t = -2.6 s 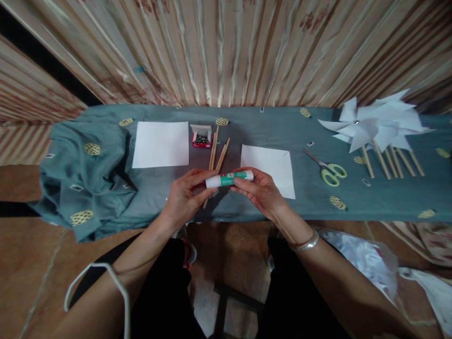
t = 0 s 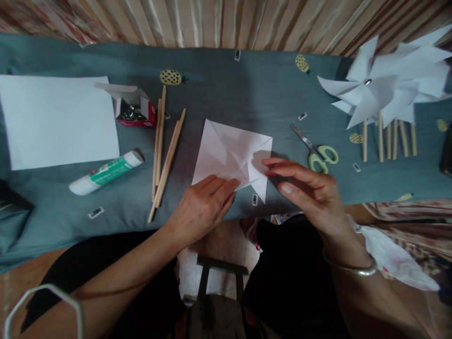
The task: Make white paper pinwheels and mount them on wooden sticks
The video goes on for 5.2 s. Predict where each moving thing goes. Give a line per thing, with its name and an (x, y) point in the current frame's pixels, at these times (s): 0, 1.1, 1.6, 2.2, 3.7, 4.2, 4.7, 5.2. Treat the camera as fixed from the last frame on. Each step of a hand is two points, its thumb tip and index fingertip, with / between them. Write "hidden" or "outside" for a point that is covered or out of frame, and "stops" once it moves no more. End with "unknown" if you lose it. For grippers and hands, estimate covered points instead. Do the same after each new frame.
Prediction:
left hand: (233, 193)/(239, 186) (233, 202)/(243, 194) (231, 199)/(238, 190) (234, 197)/(237, 193) (233, 199)/(238, 196) (233, 198)/(237, 197) (233, 199)/(235, 196) (227, 199)/(235, 189)
right hand: (269, 186)/(262, 178) (243, 180)/(241, 170) (240, 178)/(240, 169) (238, 177)/(239, 170) (241, 179)/(231, 169) (241, 180)/(229, 168) (259, 175)/(243, 155) (266, 151)/(261, 131)

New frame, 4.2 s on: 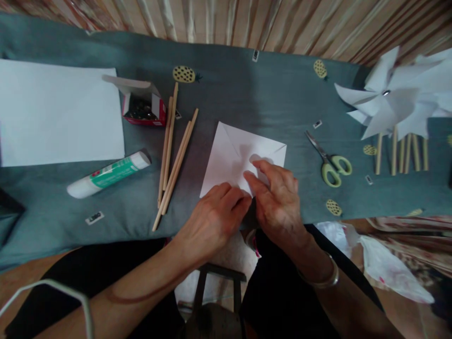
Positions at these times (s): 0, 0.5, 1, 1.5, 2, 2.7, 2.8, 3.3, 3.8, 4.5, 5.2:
white paper square with diagonal cuts (pinwheel head): (244, 166) (244, 166) (243, 169) (235, 175) (249, 173) (250, 179) (250, 179) (252, 178) (253, 176) stops
left hand: (246, 207)/(249, 206) (245, 208)/(247, 205) (241, 209)/(249, 197) (189, 185)/(208, 170) (220, 199)/(240, 181) (248, 219)/(264, 207) (246, 220)/(262, 208) (255, 224)/(258, 217) (256, 226)/(261, 215) (257, 223)/(257, 216) (258, 223)/(256, 220)
right hand: (254, 188)/(243, 174) (275, 184)/(259, 162) (284, 159)/(278, 136) (279, 189)/(274, 171) (292, 176)/(295, 165) (300, 208)/(282, 195) (298, 208)/(281, 194) (270, 203)/(268, 202) (262, 196)/(261, 199) (259, 193)/(260, 196) (258, 194)/(260, 196)

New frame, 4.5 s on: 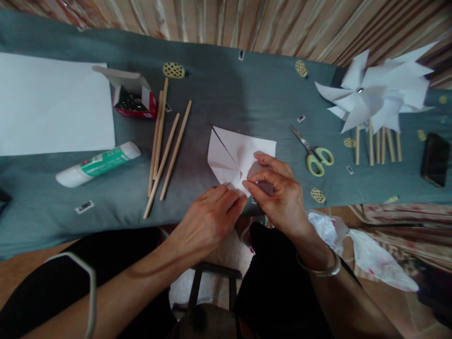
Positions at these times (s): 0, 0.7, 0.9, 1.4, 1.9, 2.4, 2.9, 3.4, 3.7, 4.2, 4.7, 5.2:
white paper square with diagonal cuts (pinwheel head): (239, 164) (239, 164) (239, 164) (238, 164) (238, 165) (242, 167) (246, 167) (246, 178) (245, 179) (242, 179) (240, 176) (238, 175)
left hand: (243, 208)/(245, 203) (244, 207)/(244, 207) (244, 207)/(243, 207) (243, 206)/(242, 207) (243, 207)/(242, 207) (241, 207)/(241, 207) (228, 204)/(236, 196) (237, 210)/(243, 194) (242, 215)/(245, 210) (235, 217)/(238, 214) (240, 221)/(248, 209) (242, 221)/(245, 214)
right hand: (246, 182)/(247, 184) (246, 183)/(247, 185) (248, 183)/(243, 181) (247, 186)/(235, 175) (243, 193)/(233, 175) (277, 159)/(267, 135) (275, 152)/(272, 139) (274, 186)/(276, 174) (282, 189)/(281, 179) (265, 207)/(262, 202) (251, 197)/(248, 196) (247, 191)/(245, 190)

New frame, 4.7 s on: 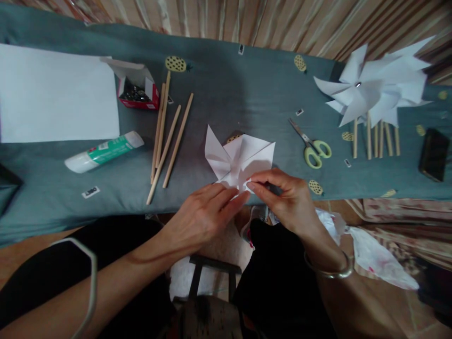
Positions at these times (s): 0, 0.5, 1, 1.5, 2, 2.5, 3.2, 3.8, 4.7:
left hand: (237, 208)/(246, 197) (240, 208)/(243, 202) (241, 204)/(241, 202) (240, 203)/(240, 202) (239, 202)/(240, 203) (239, 200)/(239, 203) stops
right hand: (249, 186)/(246, 185) (245, 181)/(243, 179) (243, 178)/(242, 180) (242, 178)/(240, 181) (240, 179)/(239, 181) (241, 179)/(238, 182) (242, 182)/(234, 172) (244, 181)/(235, 171) (239, 182)/(233, 172)

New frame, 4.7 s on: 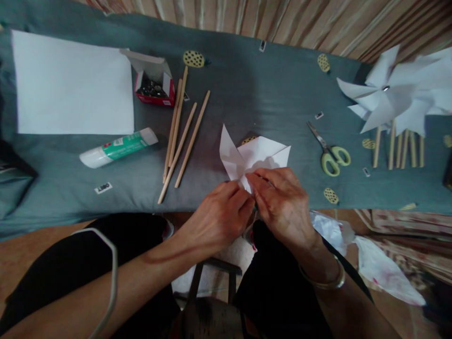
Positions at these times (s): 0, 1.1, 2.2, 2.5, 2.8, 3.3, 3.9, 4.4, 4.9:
white paper square with diagonal cuts (pinwheel head): (249, 165) (248, 163) (259, 170) (254, 179) (253, 176) (251, 175) (252, 175) (253, 173) (249, 166)
left hand: (254, 202)/(251, 209) (254, 204)/(250, 208) (239, 195)/(239, 192) (224, 178)/(231, 172) (250, 219)/(256, 205) (241, 217)/(244, 211) (237, 215)/(242, 207) (240, 213)/(252, 203) (244, 212)/(249, 206)
right hand: (254, 186)/(247, 175) (250, 187)/(238, 171) (289, 165)/(284, 149) (291, 191)/(281, 187) (294, 200)/(282, 180) (273, 212)/(265, 211) (280, 206)/(266, 195) (266, 196)/(262, 194) (260, 186)/(255, 188)

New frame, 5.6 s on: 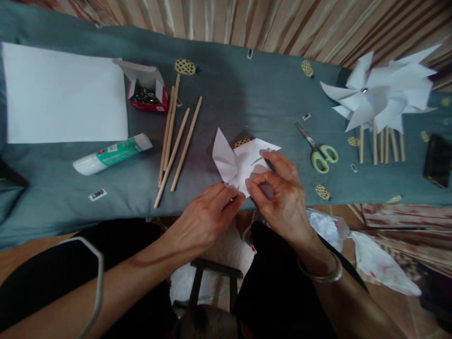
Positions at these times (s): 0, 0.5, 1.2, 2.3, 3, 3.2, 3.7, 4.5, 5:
left hand: (240, 207)/(242, 206) (239, 206)/(242, 204) (239, 206)/(243, 202) (238, 205)/(241, 198) (234, 205)/(240, 195) (219, 194)/(228, 185) (198, 179)/(212, 169) (230, 119)/(250, 104) (217, 148)/(232, 136)
right hand: (252, 182)/(248, 186) (252, 183)/(248, 185) (252, 185)/(247, 185) (255, 187)/(238, 170) (252, 184)/(237, 175) (253, 186)/(234, 175) stops

